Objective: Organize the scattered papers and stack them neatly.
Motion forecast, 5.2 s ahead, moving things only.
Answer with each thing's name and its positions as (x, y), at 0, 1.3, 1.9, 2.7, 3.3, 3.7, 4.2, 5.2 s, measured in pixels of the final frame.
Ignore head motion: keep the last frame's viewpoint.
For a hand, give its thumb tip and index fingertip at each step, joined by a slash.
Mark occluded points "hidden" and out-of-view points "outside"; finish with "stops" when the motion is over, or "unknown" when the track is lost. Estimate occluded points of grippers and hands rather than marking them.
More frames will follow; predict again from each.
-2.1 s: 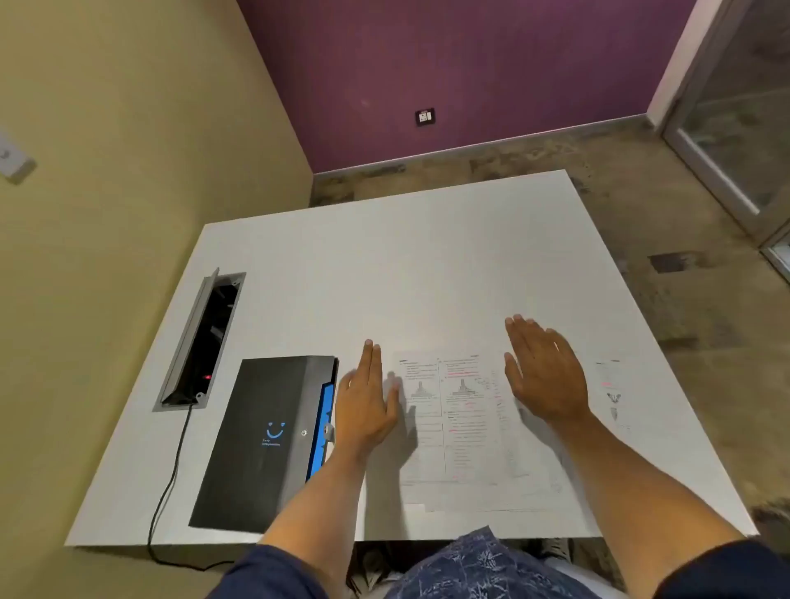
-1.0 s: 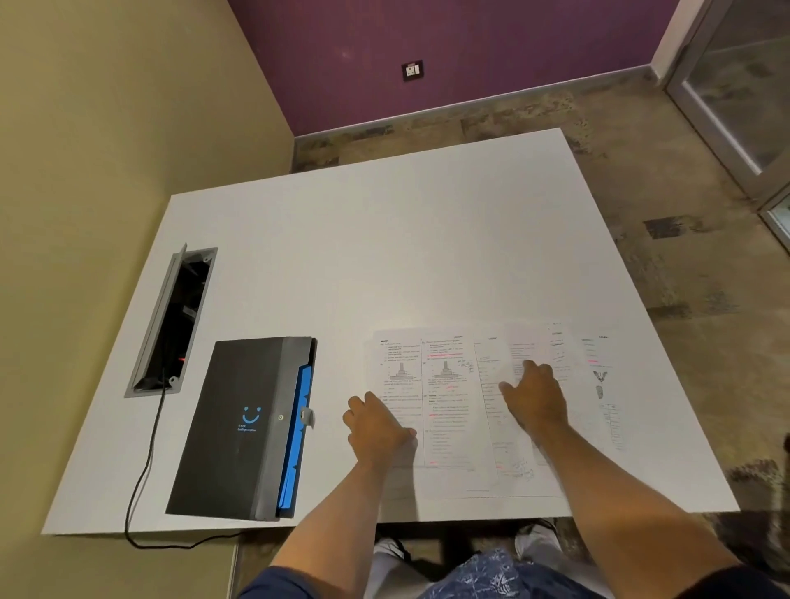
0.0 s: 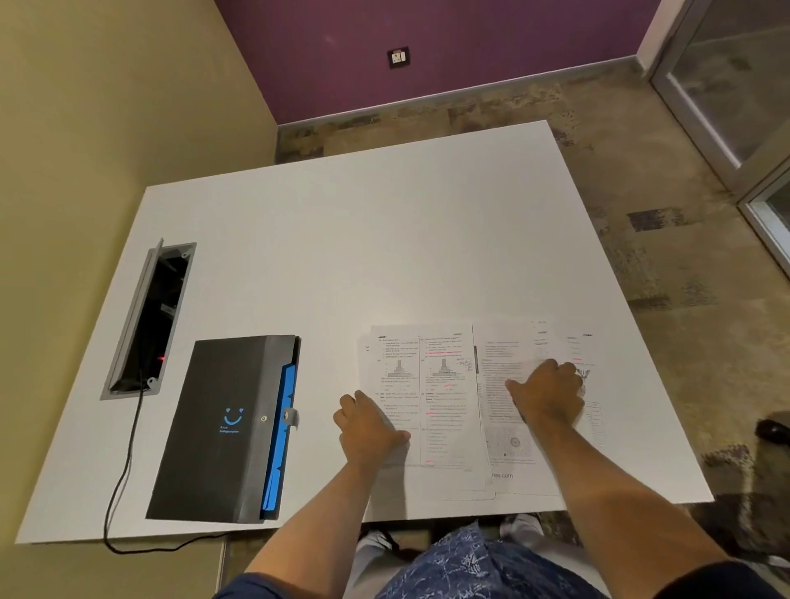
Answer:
stack of printed white papers: (472, 408) (461, 397) (464, 396) (462, 392) (458, 387) (463, 386) stops
left hand: (411, 435)/(365, 403) (417, 425)/(382, 401) (410, 433)/(392, 384) (443, 418)/(406, 401) (431, 390)/(414, 380) (437, 402)/(403, 394) (435, 380)/(417, 369) (439, 379)/(418, 380)
right hand: (508, 387)/(548, 378) (500, 379)/(525, 357) (524, 383)/(573, 382) (529, 373)/(555, 378) (504, 384)/(533, 371) (513, 368)/(541, 349) (500, 370)/(536, 359) (496, 365)/(518, 367)

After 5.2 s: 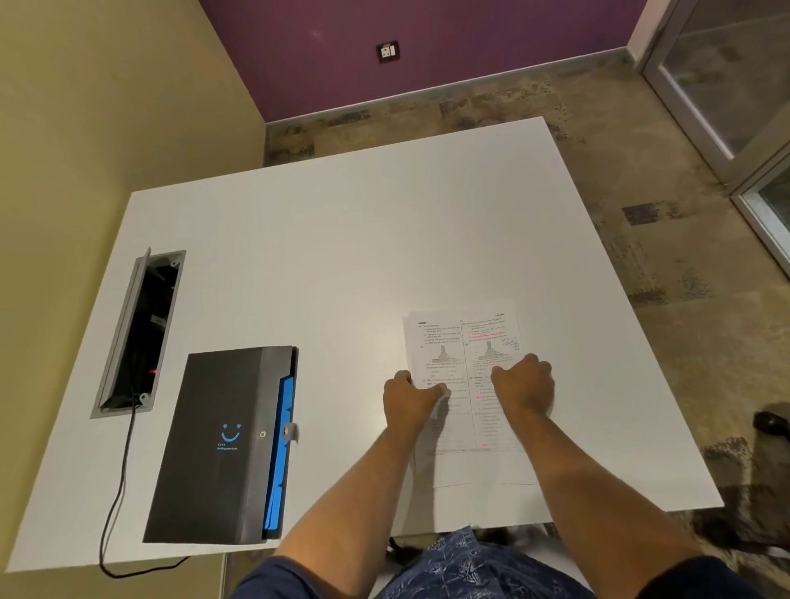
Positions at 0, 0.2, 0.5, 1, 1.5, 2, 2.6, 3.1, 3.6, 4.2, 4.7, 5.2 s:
stack of printed white papers: (469, 394) (469, 395) (468, 394) (466, 395) (468, 400) (462, 400) (439, 356) (441, 363) (439, 366) (425, 349) (442, 373) (450, 371)
left hand: (442, 389)/(421, 390) (436, 382)/(414, 386) (426, 375)/(423, 373) (431, 390)/(418, 391) (435, 391)/(418, 394) (439, 406)/(417, 391) (416, 374)/(408, 333) (415, 389)/(403, 350) (450, 354)/(432, 309) (363, 328)/(355, 326) (376, 391)/(375, 371) (386, 375)/(380, 369)
right hand: (500, 372)/(522, 373) (491, 366)/(518, 368) (503, 364)/(519, 355) (502, 381)/(528, 374) (481, 371)/(496, 376) (481, 395)/(477, 377) (468, 373)/(465, 334) (465, 386)/(473, 352) (464, 379)/(471, 345) (487, 367)/(485, 345) (492, 385)/(496, 360) (495, 371)/(502, 353)

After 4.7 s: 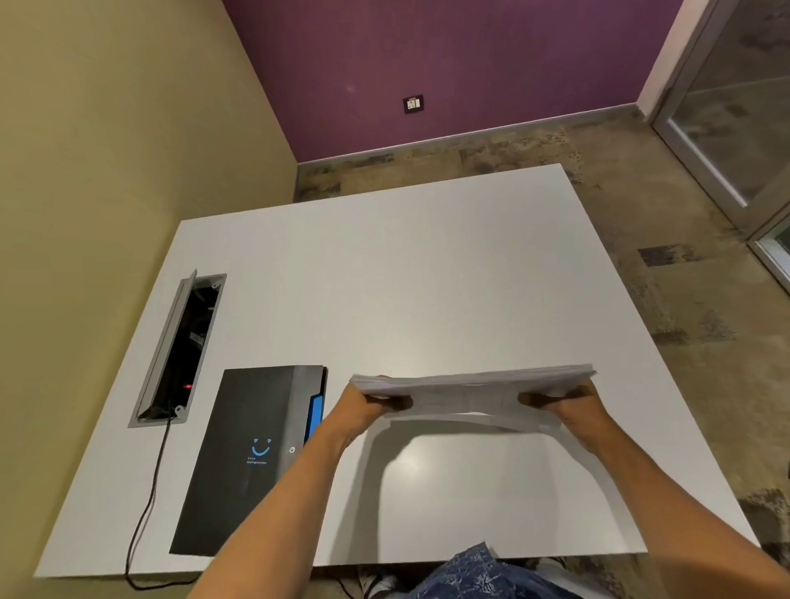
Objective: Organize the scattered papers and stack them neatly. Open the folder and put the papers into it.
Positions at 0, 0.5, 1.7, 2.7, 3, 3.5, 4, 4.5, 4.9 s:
stack of printed white papers: (470, 395) (477, 394) (457, 409) stops
black expanding folder with blue dividers: (252, 453) (252, 453) (252, 453) (252, 453) (252, 453) (252, 453) (254, 455) (247, 446) (301, 423)
left hand: (407, 409)/(407, 390) (418, 394)/(411, 389) (406, 426)/(411, 416) (405, 422)/(404, 422) (398, 398)/(395, 394) (281, 436)/(291, 433) (309, 446)/(289, 427) (289, 422)/(274, 391) (301, 379)/(295, 367)
right hand: (520, 408)/(524, 384) (522, 395)/(528, 378) (499, 412)/(498, 406) (508, 422)/(525, 407) (468, 405)/(480, 392) (342, 430)/(344, 427) (329, 459)/(331, 460) (319, 431)/(308, 428) (360, 401)/(362, 402)

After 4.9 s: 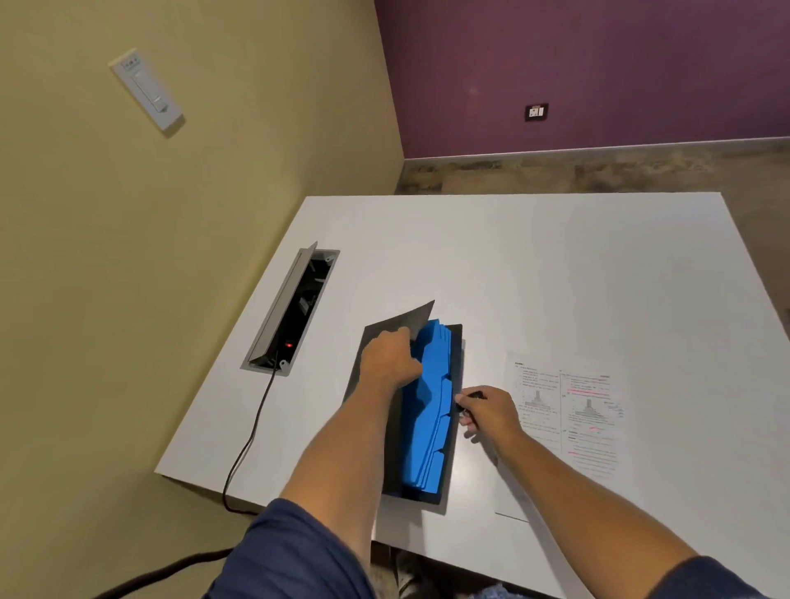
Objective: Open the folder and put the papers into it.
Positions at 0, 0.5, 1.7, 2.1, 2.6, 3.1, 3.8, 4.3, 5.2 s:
stack of printed white papers: (562, 432) (562, 432) (570, 441) (564, 440) (565, 440) (565, 445) (572, 377) (493, 386) (454, 388)
black expanding folder with blue dividers: (397, 405) (423, 404) (429, 412) (425, 409) (425, 411) (424, 411) (423, 406) (421, 402) (440, 403)
left hand: (410, 363)/(406, 350) (383, 343)/(398, 332) (423, 368)/(415, 377) (416, 367)/(412, 373) (419, 369)/(415, 375) (417, 368)/(413, 372) (418, 363)/(414, 368) (414, 357)/(413, 364) (434, 358)/(427, 355)
right hand: (459, 399)/(460, 400) (509, 428)/(512, 436) (564, 441)/(639, 456) (571, 442)/(634, 458) (580, 438)/(615, 448) (590, 456)/(590, 431) (596, 390)/(598, 363) (515, 390)/(526, 361) (447, 382)/(471, 350)

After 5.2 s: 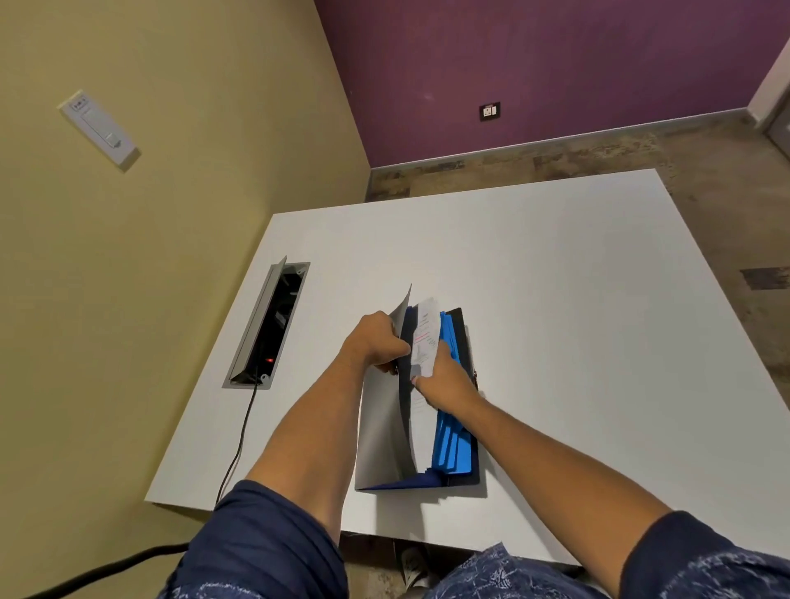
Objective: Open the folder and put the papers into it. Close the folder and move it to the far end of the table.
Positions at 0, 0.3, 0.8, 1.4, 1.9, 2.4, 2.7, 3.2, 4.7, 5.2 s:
stack of printed white papers: (423, 377) (425, 384) (443, 391) hidden hidden hidden hidden hidden hidden hidden
black expanding folder with blue dividers: (411, 393) (414, 395) (420, 401) (440, 411) (474, 410) (476, 409) (476, 408) (476, 408) (417, 319) (369, 271)
left hand: (401, 351)/(395, 349) (398, 353)/(394, 353) (416, 359)/(412, 360) (454, 405)/(440, 382) (451, 451)/(448, 396) (451, 449)/(452, 398) (452, 448)/(452, 399) (450, 452)/(452, 399) (362, 336)/(366, 343) (343, 303)/(332, 303)
right hand: (416, 372)/(436, 339) (413, 383)/(433, 339) (479, 379)/(498, 373) (508, 399)/(505, 399) (550, 401)/(550, 399) (525, 414)/(524, 404) (528, 412)/(521, 406) (541, 445)/(531, 437) (464, 345)/(465, 322) (407, 289)/(406, 275)

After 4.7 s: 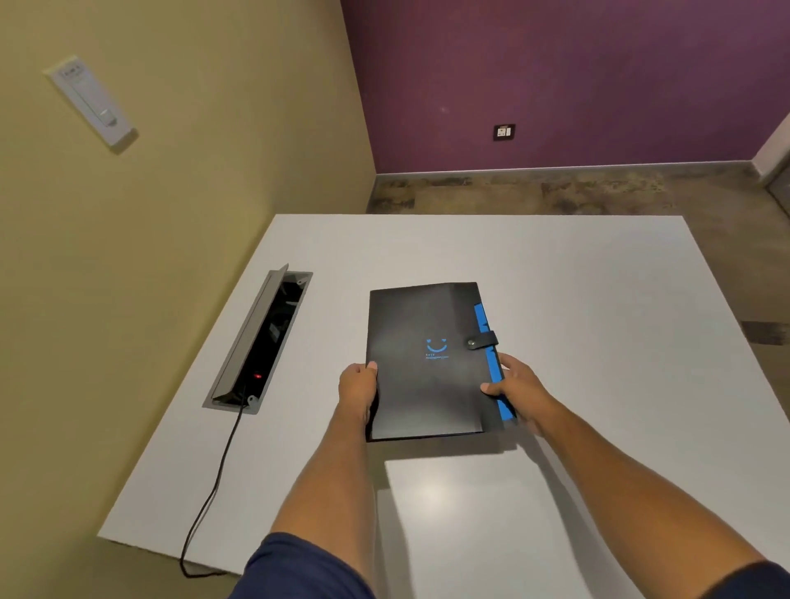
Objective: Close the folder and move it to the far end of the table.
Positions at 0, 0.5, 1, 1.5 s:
black expanding folder with blue dividers: (433, 356) (381, 293) (374, 269) (376, 266)
left hand: (370, 368)/(374, 376) (349, 326)/(336, 324) (342, 313)/(330, 297) (344, 311)/(336, 293)
right hand: (485, 391)/(485, 364) (420, 317)/(421, 302) (384, 314)/(403, 296) (389, 310)/(405, 283)

